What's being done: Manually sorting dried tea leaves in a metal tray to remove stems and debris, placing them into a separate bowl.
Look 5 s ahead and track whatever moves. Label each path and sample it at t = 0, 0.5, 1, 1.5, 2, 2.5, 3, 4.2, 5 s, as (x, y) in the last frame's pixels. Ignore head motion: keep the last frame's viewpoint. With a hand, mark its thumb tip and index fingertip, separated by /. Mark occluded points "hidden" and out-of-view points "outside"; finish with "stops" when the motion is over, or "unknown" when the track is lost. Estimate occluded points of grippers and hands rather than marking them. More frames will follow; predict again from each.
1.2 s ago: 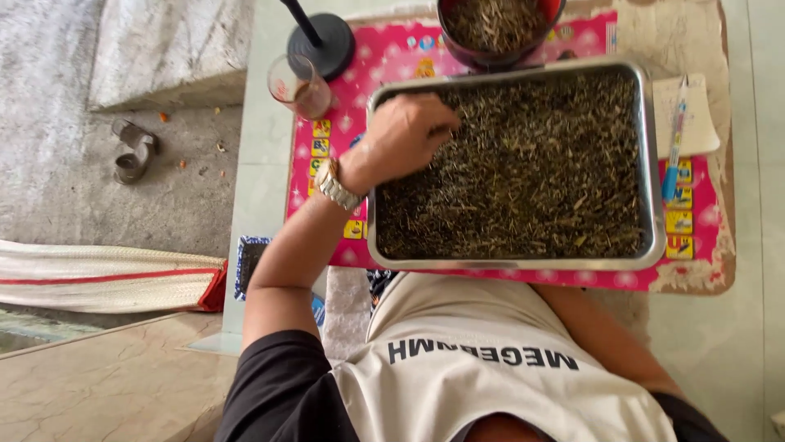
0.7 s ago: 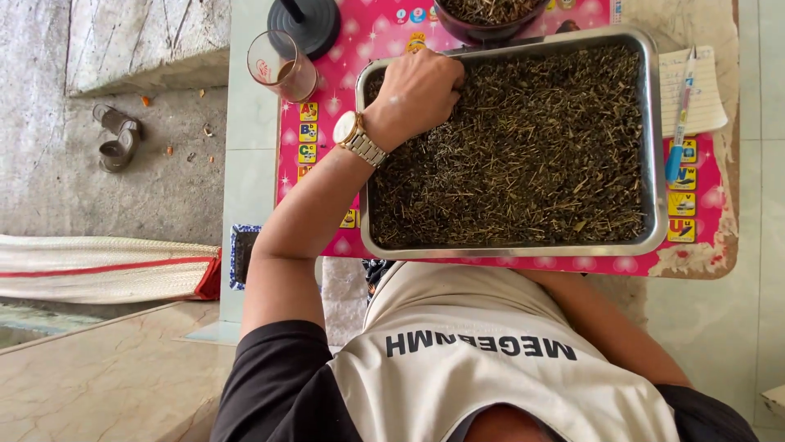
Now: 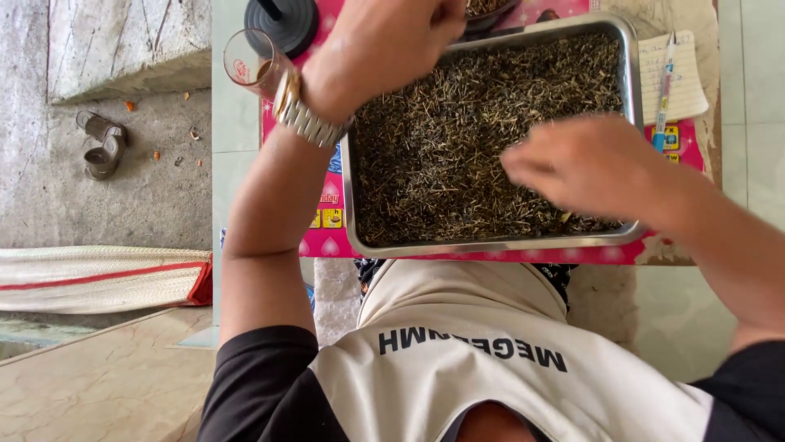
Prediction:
dried tea leaves: (481, 141) (481, 141) (481, 141) (481, 141) (486, 102) (468, 141) (475, 134) (468, 107) (465, 131)
left hand: (454, 7)/(438, 28) (431, 103)/(437, 88) (420, 105)/(420, 116) (442, 31)/(444, 34) (475, 146)/(473, 73) (434, 203)/(448, 193) (438, 151)/(438, 126) (442, 141)/(442, 135) (418, 176)/(425, 150)
right hand: (514, 173)/(518, 181) (482, 109)/(489, 103) (504, 0)/(527, 21) (544, 144)/(544, 79) (494, 148)/(472, 61) (499, 207)/(477, 184) (478, 96)/(468, 81) (503, 136)/(505, 130) (536, 142)/(508, 110)

